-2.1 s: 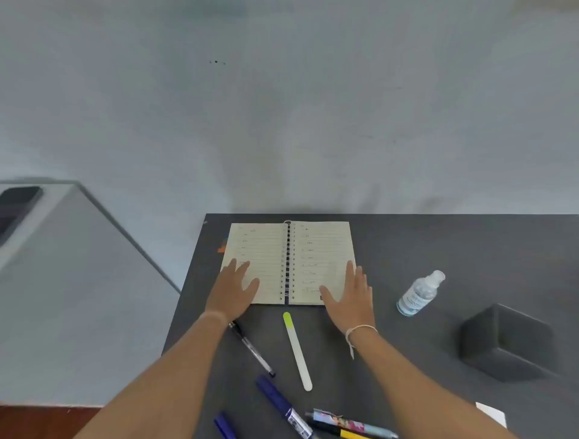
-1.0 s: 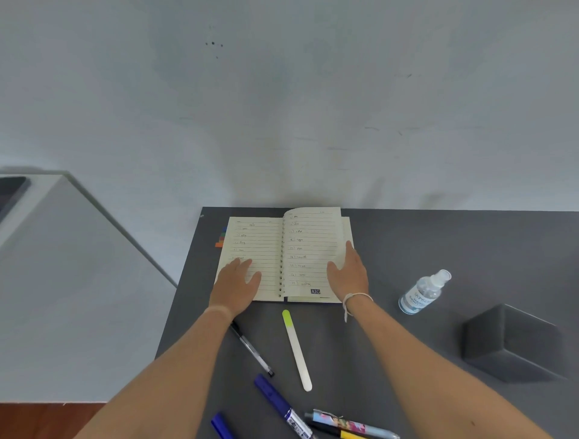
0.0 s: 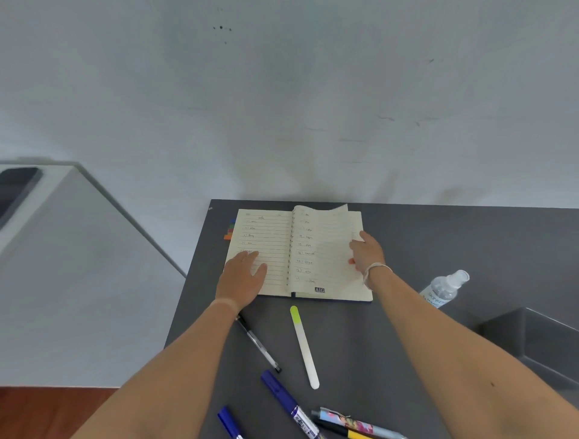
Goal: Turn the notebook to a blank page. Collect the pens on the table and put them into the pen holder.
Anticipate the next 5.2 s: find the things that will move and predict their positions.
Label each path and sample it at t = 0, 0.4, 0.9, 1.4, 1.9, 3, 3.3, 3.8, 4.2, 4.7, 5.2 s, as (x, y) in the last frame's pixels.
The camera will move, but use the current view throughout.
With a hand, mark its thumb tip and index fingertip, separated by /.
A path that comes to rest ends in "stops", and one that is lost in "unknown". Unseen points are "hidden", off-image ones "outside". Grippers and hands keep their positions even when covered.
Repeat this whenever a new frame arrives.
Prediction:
lined spiral notebook page: (323, 252) (319, 241) (264, 244) (263, 251) stops
clear pen with black cap: (258, 343) (258, 343) (258, 343) (258, 343) (258, 343) (215, 355) (219, 410) (229, 408) (233, 382) (309, 336) (498, 296)
white highlighter with lime tip: (305, 347) (305, 347) (305, 347) (305, 347) (305, 347) (348, 371) (368, 405) (371, 403) (386, 387) (465, 380) outside
slim white marker with blue cap: (235, 433) (235, 433) (235, 433) (235, 433) (235, 433) (235, 433) (235, 433) (235, 418) (237, 388) (315, 333) (518, 309)
light blue patterned pen: (359, 425) (359, 425) (359, 425) (359, 425) (359, 425) (359, 425) (359, 425) (362, 409) (374, 387) (450, 352) outside
left hand: (262, 263)/(256, 250) (263, 257)/(260, 248) (233, 217)/(224, 203) (267, 285)/(267, 265) (245, 305)/(242, 300) (220, 378)/(221, 375) (241, 435)/(226, 429) (246, 432)/(236, 434) (248, 394)/(248, 404) (333, 324)/(335, 324) (544, 281)/(532, 273)
right hand: (355, 247)/(356, 232) (349, 216)/(324, 229) (293, 255)/(290, 254) (328, 275)/(331, 259) (325, 300)/(328, 298) (356, 380)/(355, 387) (369, 422)/(374, 424) (371, 420)/(376, 413) (383, 401)/(388, 400) (437, 363)/(444, 367) outside

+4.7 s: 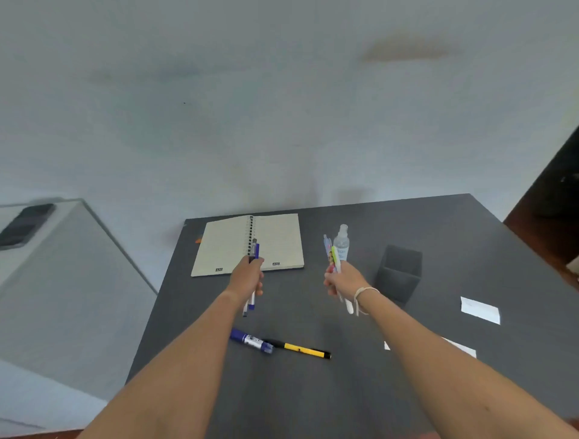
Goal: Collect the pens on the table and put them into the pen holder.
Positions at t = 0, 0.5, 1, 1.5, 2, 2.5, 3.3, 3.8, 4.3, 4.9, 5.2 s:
clear pen with black cap: (250, 277) (356, 230) (381, 244) (393, 256) stops
white highlighter with lime tip: (342, 280) (429, 240) (419, 253) (416, 272) stops
slim white marker with blue cap: (254, 276) (361, 233) (385, 247) (409, 256) stops
thick blue marker: (250, 340) (250, 340) (250, 340) (250, 340) (250, 340) (250, 342) (244, 322) (315, 263) (389, 236) (389, 255) (391, 255)
light blue patterned pen: (332, 265) (429, 226) (417, 244) (417, 266) stops
yellow and black pen: (299, 349) (299, 349) (299, 349) (299, 349) (299, 349) (292, 347) (307, 303) (370, 258) (432, 241) (413, 259) (405, 262)
left hand: (261, 260)/(264, 263) (364, 210)/(366, 211) (392, 238)/(392, 234) (383, 241)/(380, 235) (295, 252)/(294, 247) (235, 323)/(232, 316) (243, 310)/(238, 289) (312, 249)/(312, 232) (387, 223)/(387, 208) (387, 242)/(387, 231) (390, 242)/(389, 231)
right hand: (329, 277)/(329, 274) (428, 222)/(419, 227) (413, 247)/(412, 247) (414, 244)/(415, 235) (335, 247)/(333, 243) (284, 337)/(285, 327) (309, 308)/(305, 305) (372, 250)/(372, 254) (451, 232)/(450, 228) (429, 248)/(425, 249) (433, 246)/(432, 239)

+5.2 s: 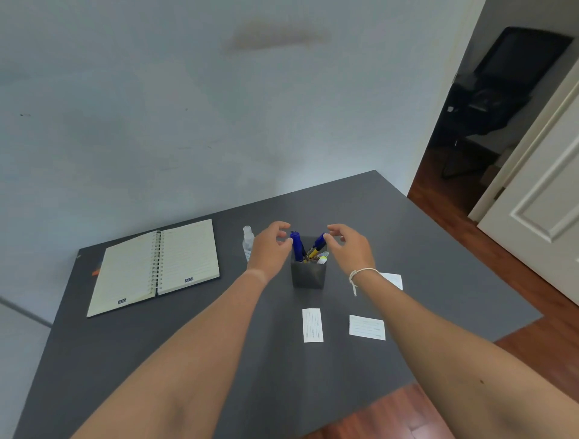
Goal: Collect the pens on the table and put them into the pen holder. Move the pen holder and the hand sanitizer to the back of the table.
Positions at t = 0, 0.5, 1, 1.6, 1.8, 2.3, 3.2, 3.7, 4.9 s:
black mesh pen holder: (308, 268) (308, 268) (308, 268) (308, 268) (308, 268) (309, 266) (300, 213) (293, 195) (288, 189)
left hand: (288, 238)/(287, 226) (279, 250)/(281, 238) (272, 271)/(272, 255) (287, 275)/(277, 253) (294, 275)/(282, 251) (301, 274)/(294, 262) (292, 218)/(290, 211) (290, 199)/(284, 196) (283, 196)/(272, 191)
right hand: (327, 233)/(329, 226) (330, 238)/(331, 231) (332, 263)/(337, 253) (320, 278)/(334, 259) (317, 277)/(329, 256) (322, 272)/(325, 253) (312, 217)/(311, 202) (306, 197)/(303, 185) (299, 194)/(305, 180)

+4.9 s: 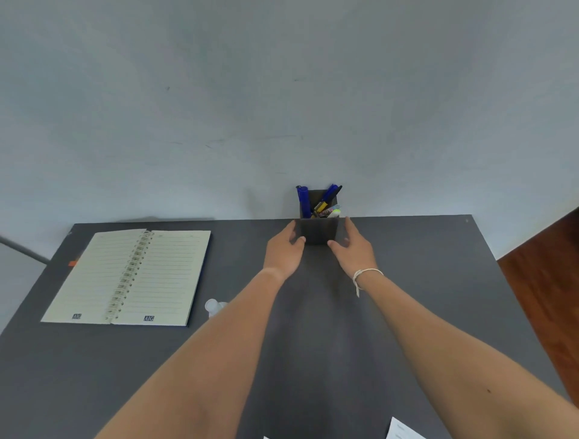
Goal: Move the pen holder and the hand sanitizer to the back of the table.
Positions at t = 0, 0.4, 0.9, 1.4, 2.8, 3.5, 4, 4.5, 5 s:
hand sanitizer spray bottle: (215, 309) (215, 309) (215, 309) (224, 322) (369, 231) (358, 212) stops
left hand: (302, 238)/(293, 220) (292, 258)/(289, 241) (220, 264)/(227, 242) (156, 329)/(165, 303) (327, 303)/(327, 275) (327, 305)/(326, 278) (327, 306)/(326, 278) (310, 332)/(307, 302) (292, 401)/(286, 363)
right hand: (329, 240)/(347, 215) (316, 272)/(327, 247) (263, 305)/(275, 273) (203, 322)/(218, 294) (375, 212)/(369, 209) (361, 186)/(354, 192) (361, 192)/(359, 189) (383, 245)/(383, 220) (372, 333)/(369, 304)

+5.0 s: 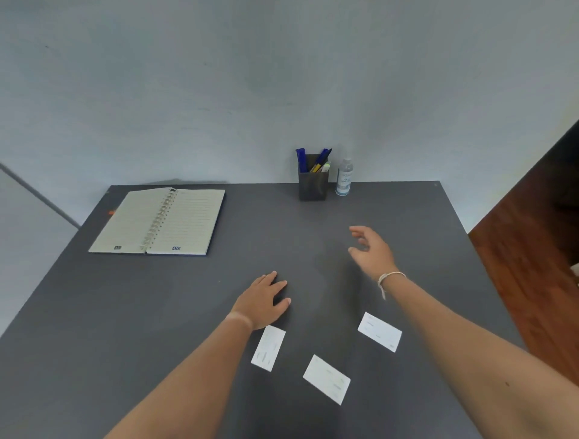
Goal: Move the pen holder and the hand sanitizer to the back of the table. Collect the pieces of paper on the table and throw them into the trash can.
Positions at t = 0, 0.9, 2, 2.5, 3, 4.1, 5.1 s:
small white paper slip: (268, 348) (269, 336) (285, 341) (289, 320) (308, 324) (319, 337) (324, 329)
small white paper slip: (327, 379) (328, 369) (330, 357) (317, 323) (313, 322) (323, 333) (326, 326)
small white paper slip: (380, 332) (380, 332) (380, 332) (380, 332) (380, 332) (378, 332) (349, 330)
left hand: (289, 297)/(285, 277) (266, 352)/(256, 333) (273, 351)/(283, 346) (277, 325)/(288, 314) (298, 326)/(305, 317) (305, 337)/(311, 324) (312, 329)/(320, 316)
right hand: (351, 250)/(349, 230) (322, 381)/(334, 358) (332, 366)/(338, 365) (318, 325)/(313, 306) (318, 323)/(320, 315) (386, 339)/(393, 325) (355, 337)/(364, 335)

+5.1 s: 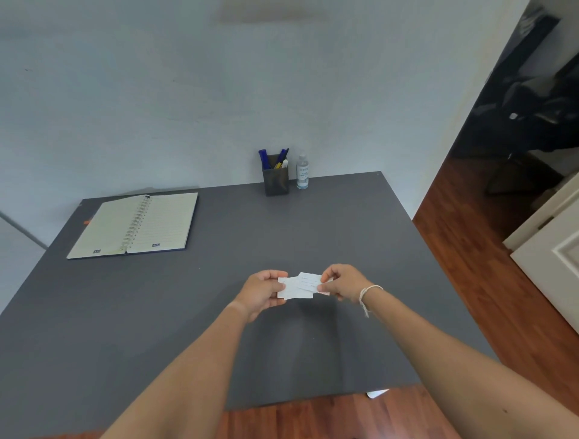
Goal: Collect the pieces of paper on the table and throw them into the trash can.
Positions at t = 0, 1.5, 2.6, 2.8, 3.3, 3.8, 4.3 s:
small white paper slip: (294, 290) (321, 283) (408, 228) (418, 223) (422, 233) (404, 251) (393, 255)
small white paper slip: (296, 287) (321, 283) (408, 228) (418, 223) (422, 233) (404, 251) (393, 255)
small white paper slip: (313, 283) (325, 282) (417, 218) (427, 213) (429, 225) (409, 244) (397, 247)
left hand: (284, 287)/(289, 277) (307, 282)/(313, 271) (396, 222)/(397, 217) (403, 219)/(404, 212) (415, 226)/(404, 216) (413, 229)/(402, 216) (411, 230)/(402, 216)
right hand: (319, 289)/(325, 284) (330, 278)/(325, 270) (419, 227)/(415, 222) (429, 224)/(425, 219) (431, 234)/(426, 230) (409, 251)/(406, 248) (399, 248)/(403, 252)

